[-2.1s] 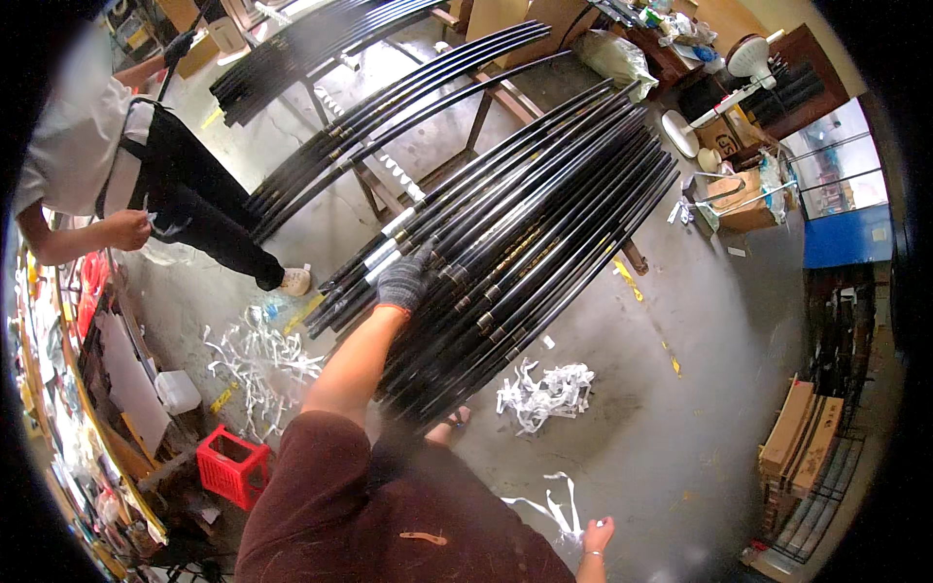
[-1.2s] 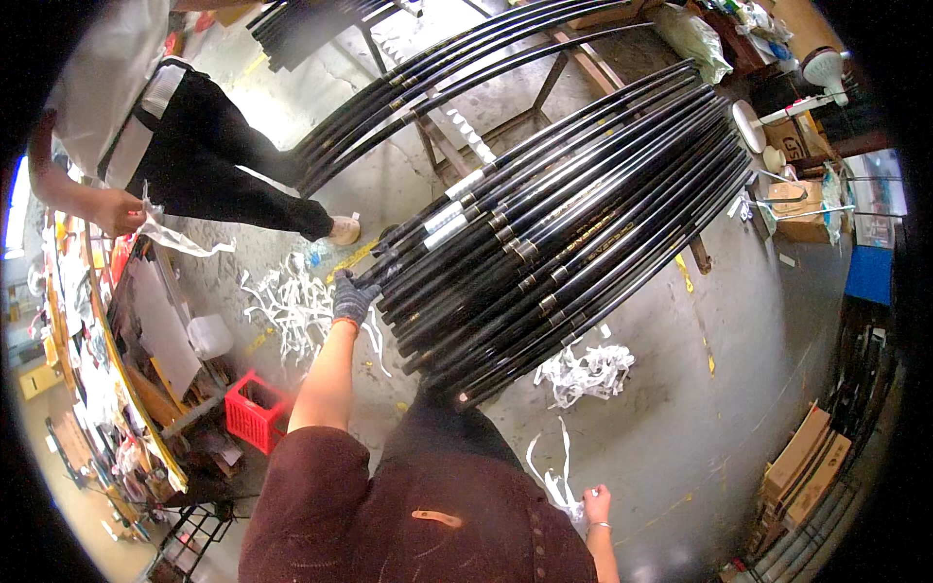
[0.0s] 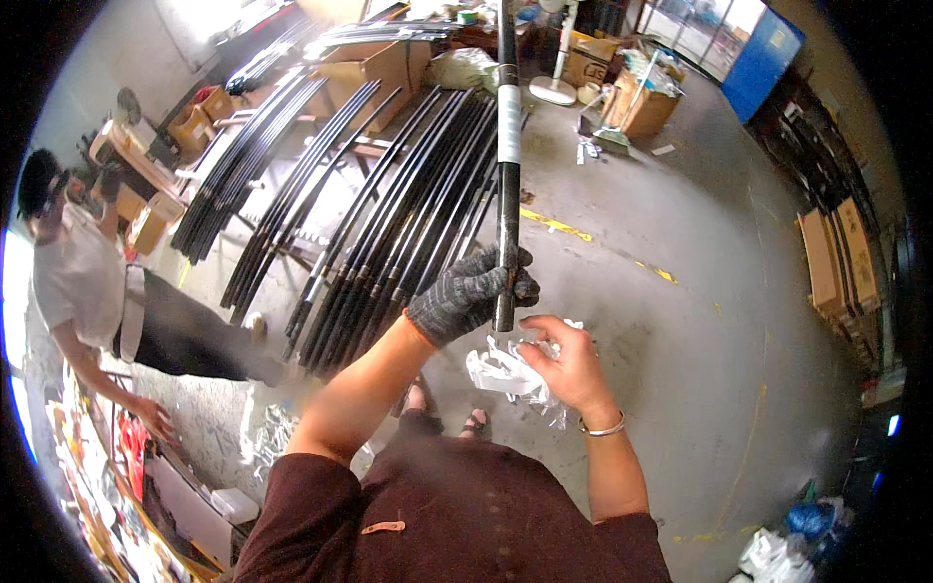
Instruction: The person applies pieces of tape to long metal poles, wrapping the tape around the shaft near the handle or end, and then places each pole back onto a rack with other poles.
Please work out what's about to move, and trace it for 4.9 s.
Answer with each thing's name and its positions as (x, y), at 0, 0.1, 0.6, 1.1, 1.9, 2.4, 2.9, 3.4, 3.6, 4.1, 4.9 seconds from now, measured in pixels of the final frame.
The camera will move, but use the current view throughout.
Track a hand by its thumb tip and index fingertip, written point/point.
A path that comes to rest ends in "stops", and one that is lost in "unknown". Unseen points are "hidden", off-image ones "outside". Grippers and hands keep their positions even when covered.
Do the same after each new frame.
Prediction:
black pole with gold lettering: (507, 66) (521, 70) (514, 70) (498, 76) (404, 126) (436, 117) (545, 134) (544, 126) (541, 134) (482, 121) (395, 159)
bunch of white tape strips: (510, 372) (520, 371) (536, 360) (535, 363) (582, 355) (496, 331) (497, 326) (510, 352) (515, 354) (509, 336) (660, 394)
left hand: (506, 274)/(524, 257) (529, 287)/(538, 265) (539, 300)/(536, 267) (535, 290)/(527, 253) (441, 299)/(444, 263) (422, 303)/(460, 243) (483, 320)/(477, 252) (500, 310)/(484, 251) (502, 296)/(487, 248) (450, 305)/(478, 266) (360, 341)/(391, 309)
right hand: (521, 349)/(528, 327) (531, 349)/(541, 326) (541, 329)/(548, 323) (529, 336)/(549, 329) (612, 330)/(616, 334) (498, 300)/(501, 276) (474, 278)/(476, 271) (498, 296)/(507, 286) (500, 291)/(506, 291) (497, 298)/(501, 287) (679, 366)/(684, 366)

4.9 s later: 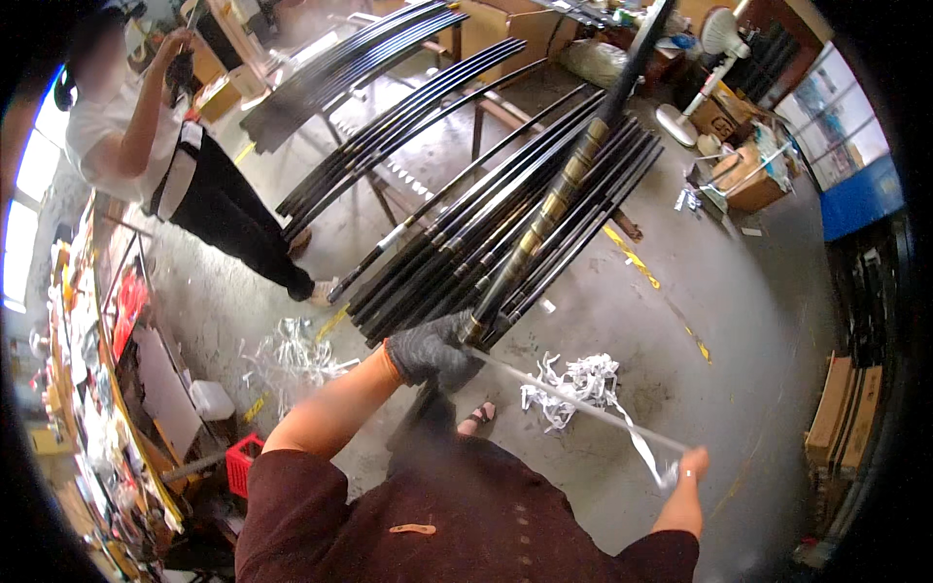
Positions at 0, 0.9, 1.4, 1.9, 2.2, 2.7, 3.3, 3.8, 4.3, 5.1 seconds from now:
black pole with gold lettering: (576, 168) (465, 180) hidden hidden hidden hidden hidden hidden hidden hidden
black pole with gold lettering: (445, 189) (445, 189) (433, 197) (439, 167) (545, 143) (707, 184) (711, 194) (697, 170) (768, 253) (644, 215)
bunch of white tape strips: (663, 469) (609, 536) (588, 505) (578, 446) (552, 398) (569, 430) (562, 410) (610, 413) (615, 372) (617, 394)
left hand: (462, 361)/(496, 324) (425, 238)/(425, 220) (359, 291)/(355, 271) (359, 296)/(360, 286) (492, 298)/(510, 298) (616, 375)/(623, 340) (590, 393)/(599, 354) (585, 377)/(596, 336) (602, 384)/(608, 356) (514, 380)/(530, 348)
right hand: (691, 453)/(695, 455) (628, 531)/(635, 532) (623, 507)/(627, 511) (602, 440)/(608, 436) (559, 396)/(564, 386) (578, 408)/(602, 406) (600, 368)/(609, 372) (635, 403)/(641, 407) (636, 367)/(655, 344) (635, 366)/(637, 369)

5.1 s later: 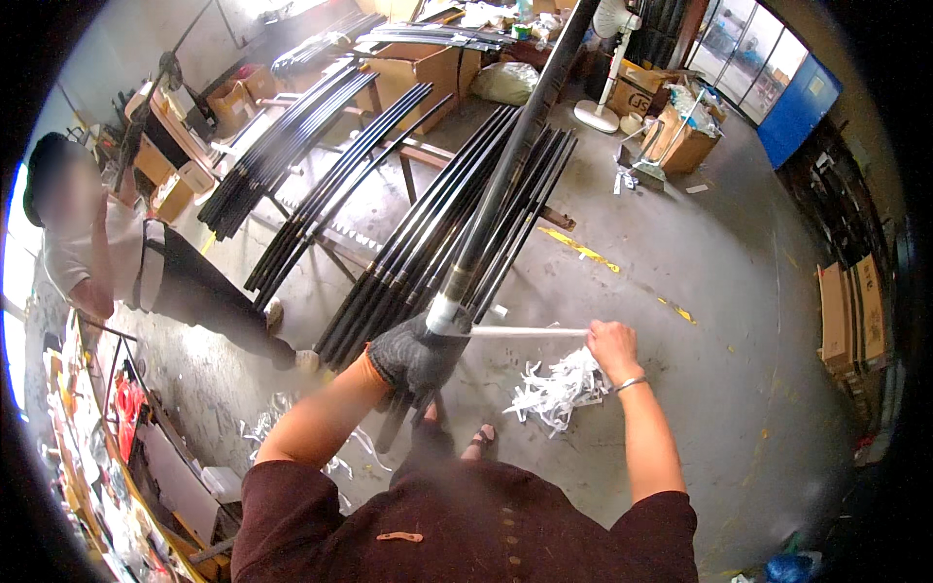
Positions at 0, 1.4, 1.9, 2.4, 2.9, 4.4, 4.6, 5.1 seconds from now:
black pole with gold lettering: (503, 182) (380, 241) (379, 269) (325, 266) (384, 226) hidden hidden hidden
bundle of black poles: (445, 233) (445, 233) (445, 233) (445, 233) (445, 233) (441, 226) (439, 222) (430, 208)
bunch of white tape strips: (586, 367) (619, 370) (624, 356) (571, 377) hidden hidden hidden hidden
left hand: (452, 358)/(466, 332) (343, 362)/(345, 345) (346, 399)/(347, 378) (305, 384)/(296, 365) (359, 274)/(355, 259) (415, 234)/(418, 232) (411, 224)/(427, 225) (409, 227)/(423, 215)
right hand: (592, 335)/(596, 338) (631, 374)/(634, 358) (631, 355)/(634, 343) (610, 385)/(612, 384) (546, 410)/(548, 410) (474, 265)/(485, 264) (479, 262)/(476, 268) (457, 251)/(459, 252)

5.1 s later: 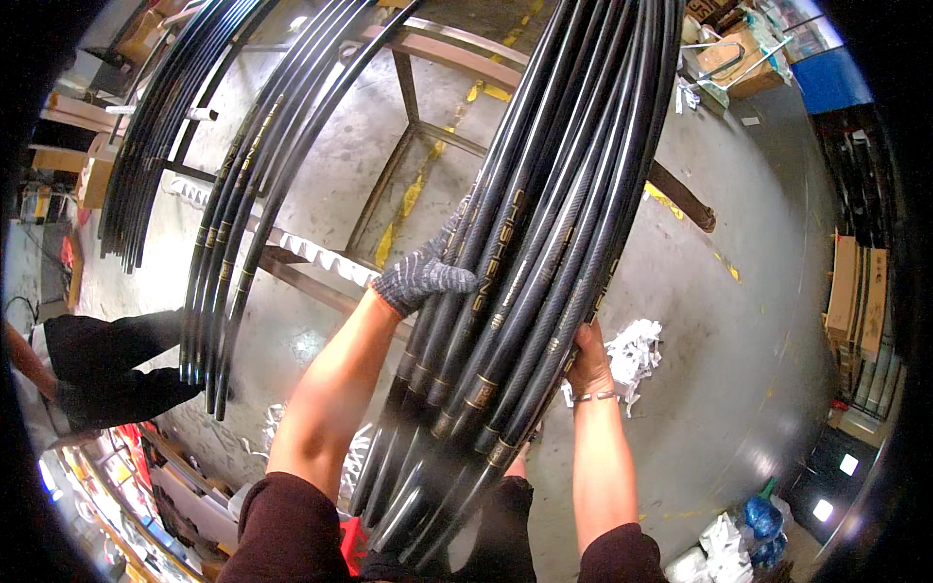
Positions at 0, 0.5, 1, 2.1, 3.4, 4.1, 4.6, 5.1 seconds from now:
bundle of black poles: (536, 240) (474, 214) (458, 217) (430, 239) (408, 204) (371, 211) (392, 211) (450, 223)
left hand: (478, 284)/(484, 209) (406, 257)/(419, 179) (386, 229)/(382, 177) (318, 279)/(288, 235) (350, 236)/(376, 167) (308, 196)/(315, 143) (324, 283)/(310, 233) (486, 412)/(498, 367)
right hand: (580, 327)/(562, 292) (521, 299)/(504, 269) (528, 285)/(516, 269) (554, 278)/(548, 263) (463, 262)/(464, 238) (441, 246)/(454, 216) (464, 266)/(482, 241) (535, 356)/(565, 318)

